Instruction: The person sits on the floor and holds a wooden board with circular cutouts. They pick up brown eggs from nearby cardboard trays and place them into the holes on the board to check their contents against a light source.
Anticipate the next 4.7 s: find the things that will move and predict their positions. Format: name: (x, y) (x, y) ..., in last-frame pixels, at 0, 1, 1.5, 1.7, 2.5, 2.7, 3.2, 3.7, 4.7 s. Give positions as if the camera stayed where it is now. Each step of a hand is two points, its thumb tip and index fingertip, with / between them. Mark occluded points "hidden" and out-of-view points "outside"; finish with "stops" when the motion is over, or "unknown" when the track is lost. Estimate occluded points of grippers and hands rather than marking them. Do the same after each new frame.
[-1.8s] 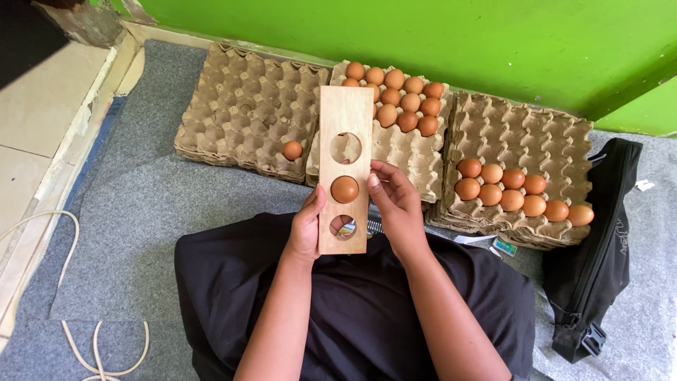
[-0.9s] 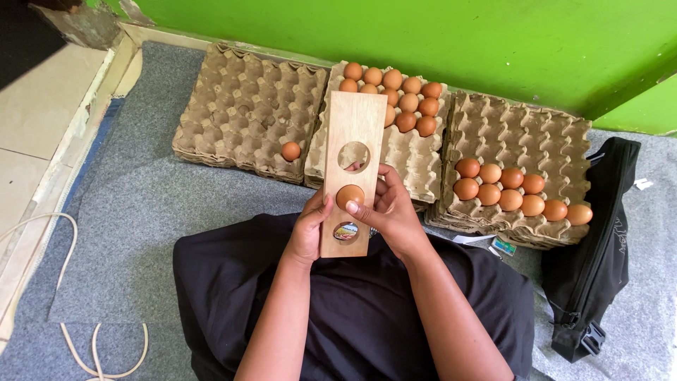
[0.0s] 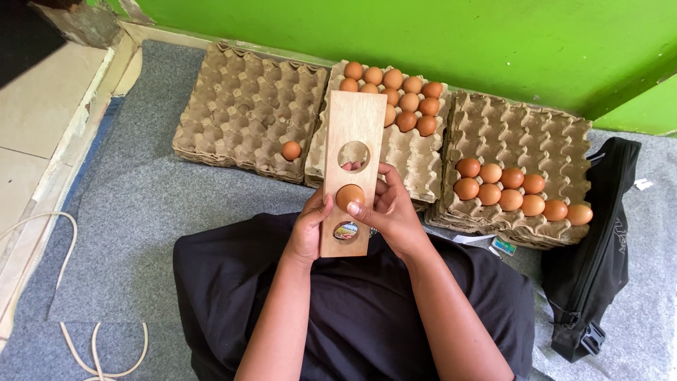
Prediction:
wooden board with three holes: (352, 175) (357, 178) (359, 178) (359, 180) (338, 175) (319, 164) (312, 172) (321, 173) (528, 240)
brown egg: (350, 197) (356, 199) (357, 198) (357, 200) (376, 181) (412, 173) (412, 162) (387, 165) (383, 159)
left hand: (331, 191)/(347, 179) (334, 190)/(352, 171) (338, 185)/(352, 168) (340, 189)/(355, 174) (309, 183)/(342, 167) (304, 181)/(314, 157) (292, 177)/(311, 161) (344, 195)/(297, 164) (496, 267)/(489, 228)
right hand: (346, 209)/(362, 167) (351, 188)/(360, 167) (353, 185)/(355, 180) (353, 183)/(354, 186) (380, 174)/(364, 171) (416, 162)/(384, 163) (422, 165)/(411, 151) (396, 181)/(418, 152) (375, 181)/(378, 152)

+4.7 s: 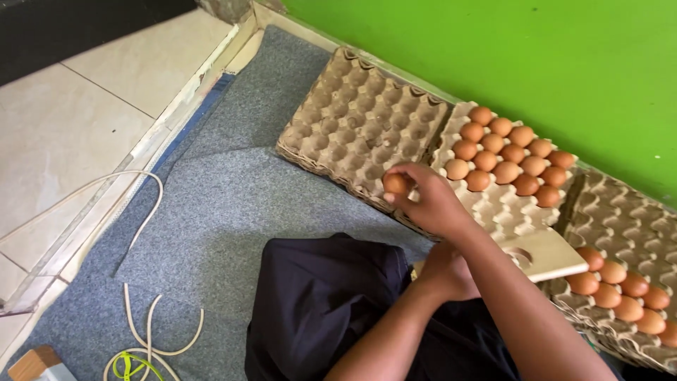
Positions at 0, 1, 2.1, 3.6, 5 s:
wooden board with three holes: (532, 257) (522, 241) (395, 208) (395, 186) (345, 107)
brown egg: (396, 184) (302, 143) stops
left hand: (501, 283)/(494, 244) (462, 239)/(470, 218) (367, 209)/(404, 219) (392, 243)/(380, 216) (365, 156)/(347, 132)
right hand: (384, 198)/(388, 171) (381, 178)/(383, 159) (412, 187)/(413, 173) (420, 163)/(419, 142) (389, 156)/(389, 134)

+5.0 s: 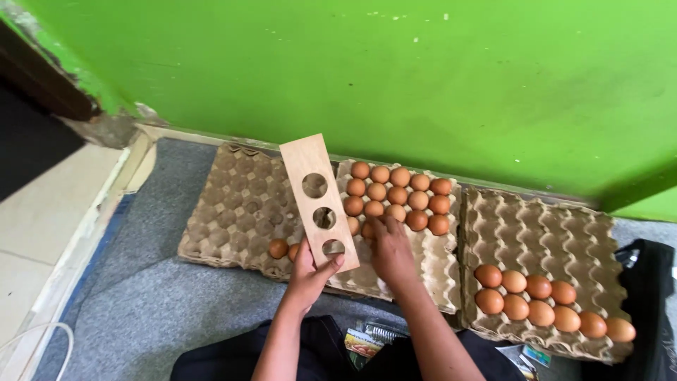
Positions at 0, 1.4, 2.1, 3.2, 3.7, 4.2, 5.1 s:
brown egg: (369, 229) (321, 247) (331, 252) (335, 256) stops
left hand: (343, 257)/(323, 227) (309, 243)/(305, 216) (308, 242)/(318, 222) (326, 250)/(321, 226) (321, 247)/(321, 227) (319, 244)/(315, 224) (320, 243)/(317, 222)
right hand: (372, 244)/(369, 222) (326, 258)/(324, 239) (357, 235)/(342, 231) (337, 256)/(345, 231) (334, 261)/(345, 234) (332, 258)/(343, 231) (335, 254)/(345, 227)

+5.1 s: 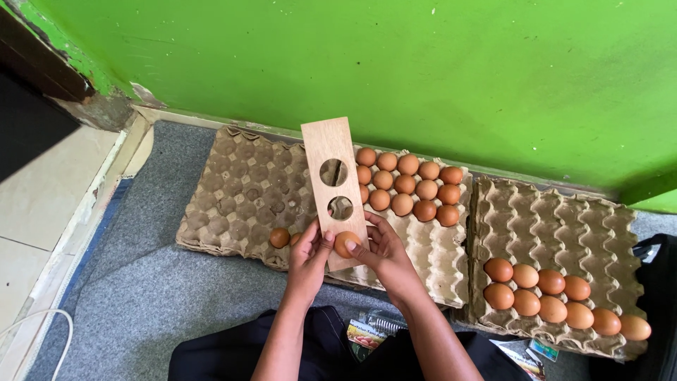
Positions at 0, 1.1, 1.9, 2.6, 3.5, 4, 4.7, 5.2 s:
wooden board with three holes: (336, 193) (335, 192) (350, 184) (362, 188) (385, 178) (382, 176) (377, 176) (368, 176)
brown egg: (346, 244) (345, 244) (360, 236) (358, 243) (374, 232) (373, 232) (370, 229) (367, 229)
left hand: (329, 230)/(326, 207) (329, 230)/(324, 207) (349, 234)/(334, 204) (358, 241)/(341, 201) (370, 254)/(349, 215) (371, 254)/(347, 217) (369, 253)/(343, 217) (370, 254)/(342, 214)
right hand: (345, 243)/(357, 213) (343, 243)/(356, 212) (360, 234)/(376, 203) (371, 229)/(374, 215) (394, 218)/(398, 209) (393, 217)/(396, 205) (392, 217)/(392, 203) (368, 224)/(390, 193)

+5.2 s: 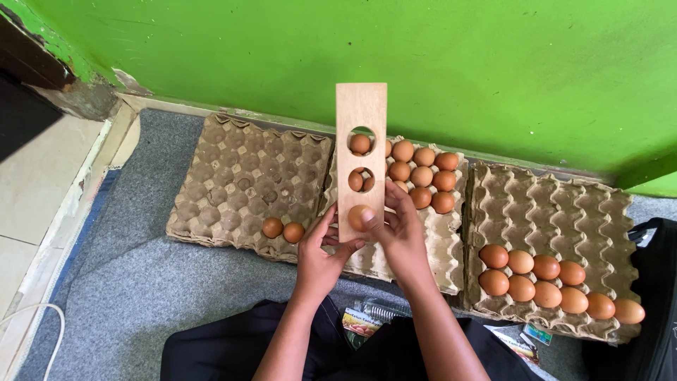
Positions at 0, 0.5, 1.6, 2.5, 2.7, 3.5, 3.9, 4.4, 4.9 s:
wooden board with three holes: (361, 163) (344, 167) (348, 173) (358, 181) (356, 180) (358, 198) (356, 198) (351, 197) (341, 200)
brown egg: (361, 218) (355, 218) (366, 204) (361, 202) (358, 200) (360, 214) (357, 212) (353, 214) (343, 217)
left hand: (364, 243)/(335, 203) (366, 243)/(336, 204) (364, 254)/(341, 204) (365, 261)/(348, 227) (364, 259)/(346, 223) (340, 225)/(344, 237) (344, 220)/(344, 235) (337, 222)/(337, 207) (339, 222)/(325, 205)
right hand: (361, 212)/(384, 181) (345, 232)/(352, 203) (362, 215)/(373, 187) (353, 220)/(380, 185) (390, 198)/(379, 184) (382, 207)/(379, 200) (377, 207)/(376, 200) (372, 208)/(372, 200) (353, 214)/(361, 201)

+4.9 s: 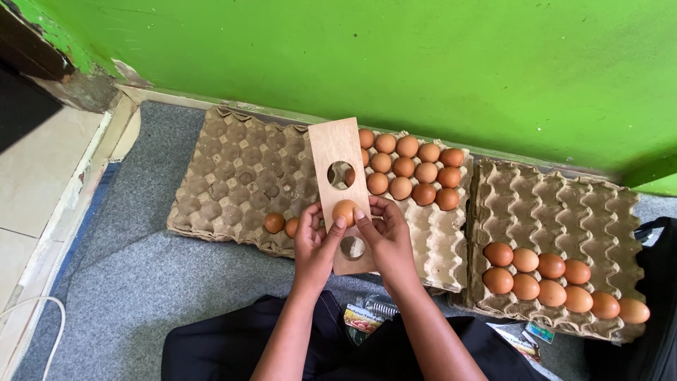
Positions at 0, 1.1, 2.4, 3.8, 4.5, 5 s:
left hand: (342, 218)/(328, 200) (348, 222)/(328, 201) (344, 222)/(320, 194) (346, 224)/(317, 191) (354, 229)/(323, 192) (348, 224)/(317, 190)
right hand: (356, 210)/(364, 197) (366, 209)/(367, 195) (356, 216)/(348, 197) (353, 216)/(350, 199) (368, 210)/(358, 201) (351, 219)/(352, 202)

